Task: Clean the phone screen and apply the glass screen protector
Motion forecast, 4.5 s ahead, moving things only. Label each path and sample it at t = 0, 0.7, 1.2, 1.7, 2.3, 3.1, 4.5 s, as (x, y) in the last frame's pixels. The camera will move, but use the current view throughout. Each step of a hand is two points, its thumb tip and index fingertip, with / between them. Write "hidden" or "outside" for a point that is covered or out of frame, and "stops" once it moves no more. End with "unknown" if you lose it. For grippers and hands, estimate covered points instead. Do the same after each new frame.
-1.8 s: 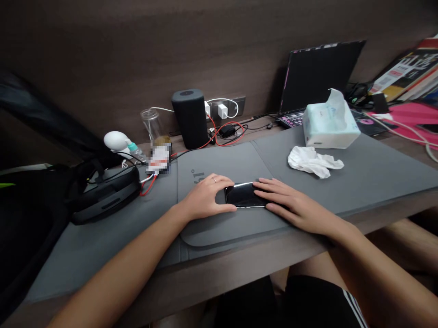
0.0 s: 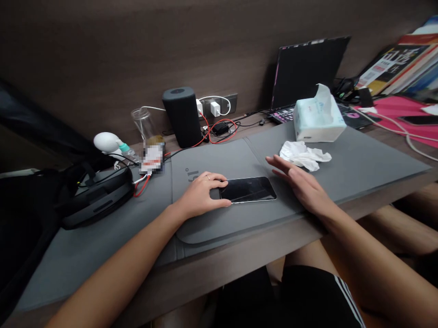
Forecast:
crumpled white tissue: (304, 155) (304, 155) (304, 155) (304, 155) (304, 155) (265, 171) (265, 183)
left hand: (231, 202)/(231, 188) (230, 202)/(231, 188) (230, 202)/(230, 187) (230, 202)/(230, 188) (230, 202)/(230, 176) (230, 201)/(230, 182) (230, 201)/(230, 180)
right hand: (288, 170)/(272, 155) (270, 180)/(260, 176) (265, 201)/(258, 178) (264, 199)/(258, 179) (286, 169)/(280, 153) (271, 172)/(261, 171) (268, 190)/(260, 194)

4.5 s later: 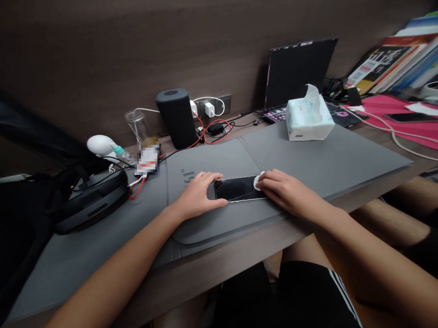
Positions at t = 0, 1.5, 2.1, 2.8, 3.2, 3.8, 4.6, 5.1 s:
crumpled white tissue: (259, 181) (259, 191) (251, 184) (223, 185) (254, 185) (228, 183) (257, 182) (257, 182)
right hand: (261, 188)/(255, 192) (267, 196)/(253, 191) (259, 197)/(245, 191) (228, 192)/(223, 192) (252, 193)/(251, 196) (227, 189)/(230, 194) (264, 196)/(255, 190) (265, 196)/(256, 191)

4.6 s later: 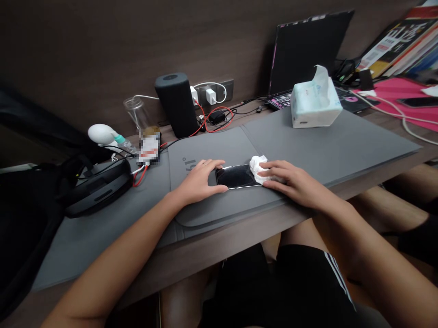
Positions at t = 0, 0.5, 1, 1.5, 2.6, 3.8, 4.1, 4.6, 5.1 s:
crumpled white tissue: (259, 169) (258, 169) (257, 170) (234, 168) (225, 171) (252, 167) (251, 166) (253, 167) (235, 166)
right hand: (266, 183)/(257, 177) (266, 182)/(257, 178) (265, 182)/(257, 178) (235, 177)/(234, 179) (229, 179)/(231, 183) (255, 176)/(253, 178) (253, 175)/(252, 178) (259, 176)/(255, 179) (238, 175)/(236, 178)

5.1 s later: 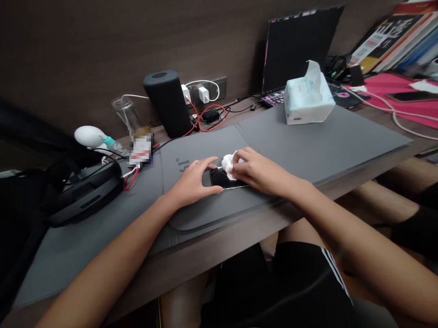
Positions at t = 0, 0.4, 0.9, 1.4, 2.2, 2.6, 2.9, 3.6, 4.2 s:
crumpled white tissue: (229, 165) (231, 162) (249, 169) (215, 170) (262, 168) (263, 168) (263, 168) (242, 168) (241, 168)
right hand: (232, 175)/(231, 177) (231, 171)/(233, 174) (251, 181)/(249, 184) (219, 177)/(220, 180) (267, 181)/(260, 176) (266, 182)/(262, 175) (265, 182)/(262, 174) (245, 181)/(238, 180) (247, 177)/(236, 175)

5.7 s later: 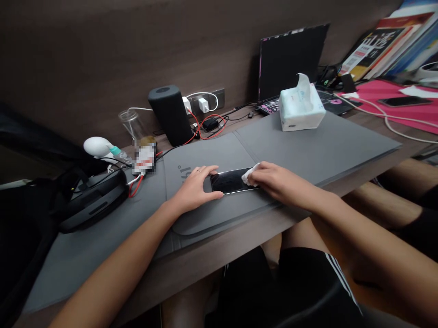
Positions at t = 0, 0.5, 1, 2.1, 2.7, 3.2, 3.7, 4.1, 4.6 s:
crumpled white tissue: (249, 176) (249, 177) (229, 180) (261, 175) (227, 177) (219, 176) (256, 170) (220, 176) (258, 175)
right hand: (257, 181)/(250, 188) (257, 183)/(250, 189) (234, 187)/(231, 193) (268, 179)/(263, 186) (232, 183)/(227, 189) (224, 183)/(219, 188) (260, 175)/(254, 180) (227, 186)/(217, 187) (264, 181)/(256, 186)

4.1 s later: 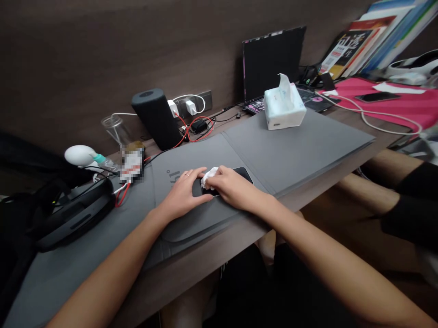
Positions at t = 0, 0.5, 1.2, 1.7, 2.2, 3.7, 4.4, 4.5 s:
crumpled white tissue: (209, 178) (245, 174) (211, 180) (247, 176) (211, 181) (217, 180) (208, 181) (208, 181)
right hand: (216, 187)/(207, 189) (252, 180)/(244, 185) (219, 190)/(212, 194) (251, 183)/(244, 188) (220, 192)/(212, 197) (227, 188)/(217, 193) (221, 191)/(210, 196) (219, 190)/(209, 195)

